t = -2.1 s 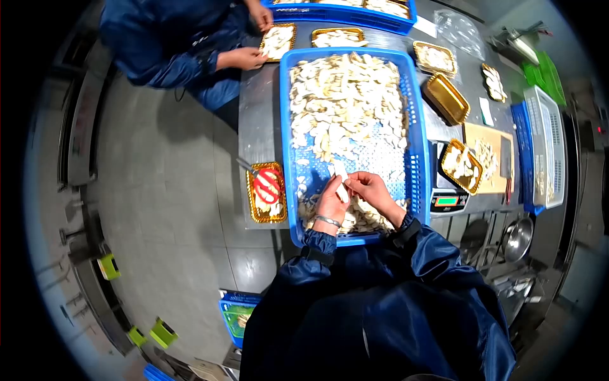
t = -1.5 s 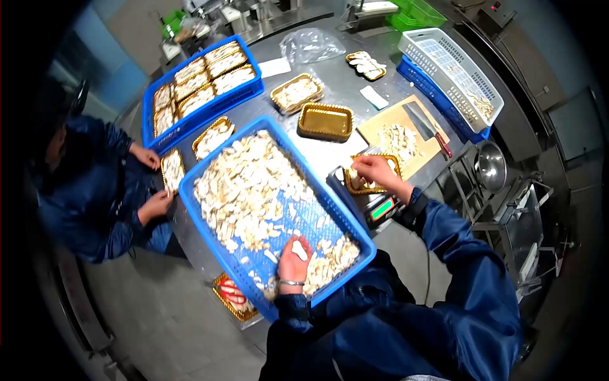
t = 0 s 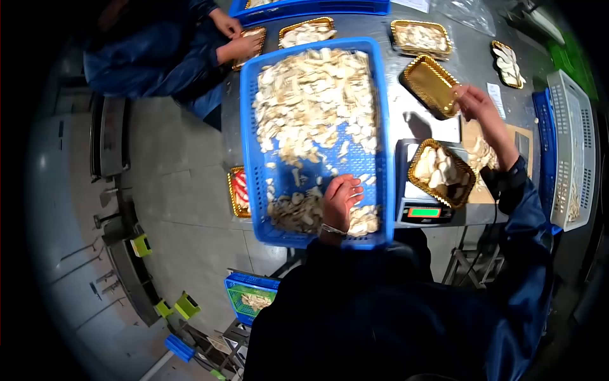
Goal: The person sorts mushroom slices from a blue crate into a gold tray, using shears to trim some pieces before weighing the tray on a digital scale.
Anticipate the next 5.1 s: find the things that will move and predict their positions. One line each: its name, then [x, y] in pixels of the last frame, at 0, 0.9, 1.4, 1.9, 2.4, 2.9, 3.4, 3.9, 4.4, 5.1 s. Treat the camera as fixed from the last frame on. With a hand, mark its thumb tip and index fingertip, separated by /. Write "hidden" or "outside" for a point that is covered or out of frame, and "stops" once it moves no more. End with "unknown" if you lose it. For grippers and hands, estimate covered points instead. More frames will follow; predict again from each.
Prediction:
handful of mushroom slices: hidden hidden [307, 162] [287, 184] [285, 187] [284, 191] [282, 194] [283, 200] [283, 203] [278, 209]
left hand: [348, 180]/[351, 174] [272, 192]/[278, 189] [273, 188]/[280, 186] [272, 179]/[288, 176] [275, 194]/[276, 191] [279, 191]/[283, 188] [273, 179]/[286, 177] [278, 185]/[283, 184] [279, 191]/[284, 187] [267, 193]/[276, 195]
right hand: [458, 90]/[451, 90] [301, 179]/[307, 177] [309, 164]/[314, 163] [292, 187]/[292, 179] [296, 166]/[299, 163] [295, 175]/[303, 175] [311, 158]/[319, 160] [301, 160]/[307, 159] [306, 165]/[312, 162] [292, 191]/[296, 188]

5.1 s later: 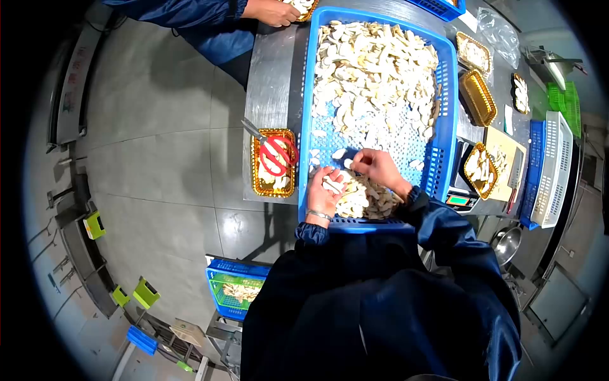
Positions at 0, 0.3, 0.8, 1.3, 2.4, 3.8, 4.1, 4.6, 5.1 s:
handful of mushroom slices: [332, 185] [330, 185] [343, 174] [338, 177] [332, 173] [339, 180] [342, 178] [337, 182] [341, 179]
left hand: [320, 165]/[329, 167] [318, 169]/[324, 170] [330, 158]/[340, 158] [332, 162]/[336, 160] [316, 158]/[328, 154] [323, 161]/[336, 164] [332, 161]/[340, 157] [336, 168]/[335, 164] [334, 163]/[339, 161]
right hand: [353, 165]/[355, 162] [340, 156]/[344, 152] [372, 137]/[374, 142] [351, 134]/[364, 135] [355, 147]/[347, 141] [372, 131]/[375, 130] [372, 153]/[372, 154] [364, 149]/[363, 138] [363, 147]/[363, 143]

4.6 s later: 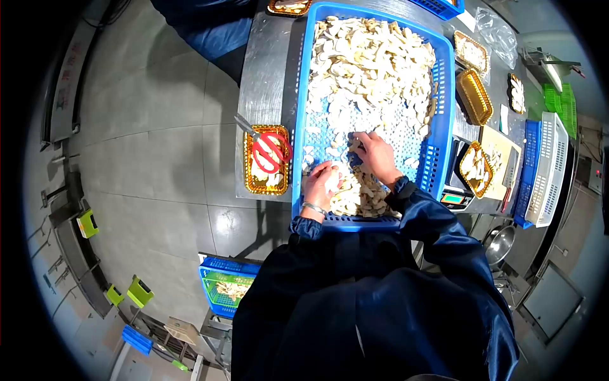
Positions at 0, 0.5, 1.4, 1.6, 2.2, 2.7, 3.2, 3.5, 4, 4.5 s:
handful of mushroom slices: [331, 180] [336, 177] [327, 180] [327, 177] [338, 176] [336, 181] [326, 187] [326, 188] [329, 200] [327, 195]
left hand: [330, 165]/[329, 161] [329, 160]/[333, 158] [320, 163]/[325, 162] [317, 158]/[326, 160] [326, 155]/[338, 159] [333, 162]/[335, 160] [319, 169]/[326, 168] [319, 170]/[325, 170] [325, 182]/[331, 182] [322, 177]/[327, 177]
right hand: [359, 147]/[358, 135] [358, 144]/[358, 140] [337, 134]/[346, 135] [335, 153]/[337, 156] [371, 136]/[377, 139] [382, 143]/[381, 141] [348, 140]/[350, 131] [358, 132]/[352, 131] [317, 165]/[324, 160] [355, 152]/[352, 146]

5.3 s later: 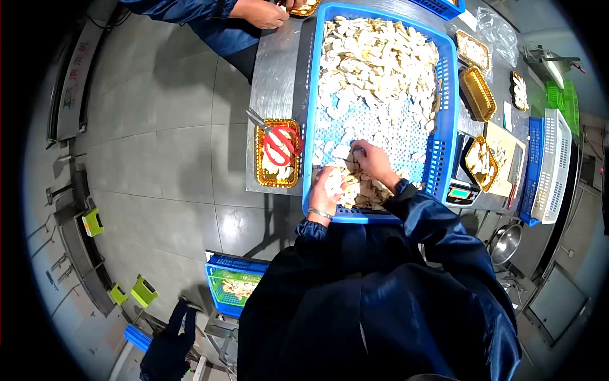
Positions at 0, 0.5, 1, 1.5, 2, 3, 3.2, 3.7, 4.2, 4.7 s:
handful of mushroom slices: [333, 184] [342, 180] [340, 177] [340, 172] [339, 171] [342, 174] [345, 174] [350, 169] [364, 171] [446, 172]
left hand: [325, 166]/[331, 165] [338, 162]/[340, 163] [335, 160]/[336, 159] [329, 155]/[338, 155] [330, 152]/[338, 153] [339, 154]/[342, 156] [342, 155]/[345, 155] [337, 147]/[351, 152] [362, 151]/[368, 154] [449, 149]/[453, 158]
right hand: [357, 152]/[356, 145] [353, 145]/[336, 136] [378, 126]/[373, 119] [351, 157]/[351, 158] [354, 140]/[359, 139] [382, 148]/[380, 139] [382, 150]/[383, 147] [377, 160]/[377, 162] [386, 170]/[392, 166] [492, 180]/[495, 179]

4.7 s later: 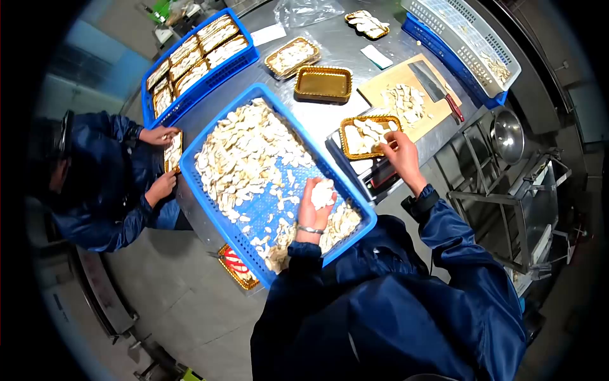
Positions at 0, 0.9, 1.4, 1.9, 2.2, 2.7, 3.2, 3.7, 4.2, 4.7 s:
handful of mushroom slices: [323, 194] [358, 142] hidden hidden hidden hidden hidden hidden hidden hidden
left hand: [306, 178]/[318, 179] [359, 150]/[352, 135] [256, 252]/[261, 247] [254, 245]/[259, 240] [260, 239]/[266, 234] [264, 242]/[270, 238] [263, 243]/[269, 239] [256, 239]/[264, 232] [254, 241]/[262, 234] [253, 239]/[258, 235]
right hand: [382, 144]/[388, 137] [362, 129]/[359, 126] [238, 219]/[238, 215] [258, 192]/[251, 183] [269, 190]/[270, 188] [269, 204]/[274, 201] [268, 200]/[273, 195] [268, 213]/[271, 211] [264, 214]/[270, 213] [261, 229]/[267, 224]

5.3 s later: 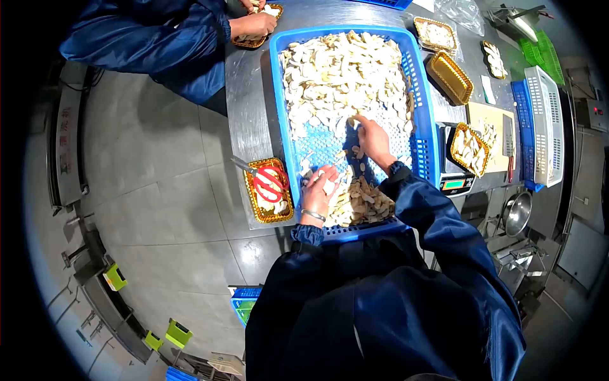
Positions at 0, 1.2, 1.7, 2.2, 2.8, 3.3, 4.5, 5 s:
handful of mushroom slices: [328, 186] [329, 192] [339, 187] [339, 176] [322, 184] [336, 183] stops
left hand: [323, 170]/[328, 164] [323, 173]/[331, 172] [333, 170]/[340, 167] [328, 162]/[338, 157] [316, 168]/[318, 164] [332, 168]/[335, 163] stops
right hand: [363, 128]/[355, 118] [363, 141]/[367, 134] [369, 150]/[370, 148] [375, 149]/[371, 142] [334, 175]/[323, 159] [391, 135]/[382, 119] [371, 160]/[373, 155] [353, 152]/[355, 150]

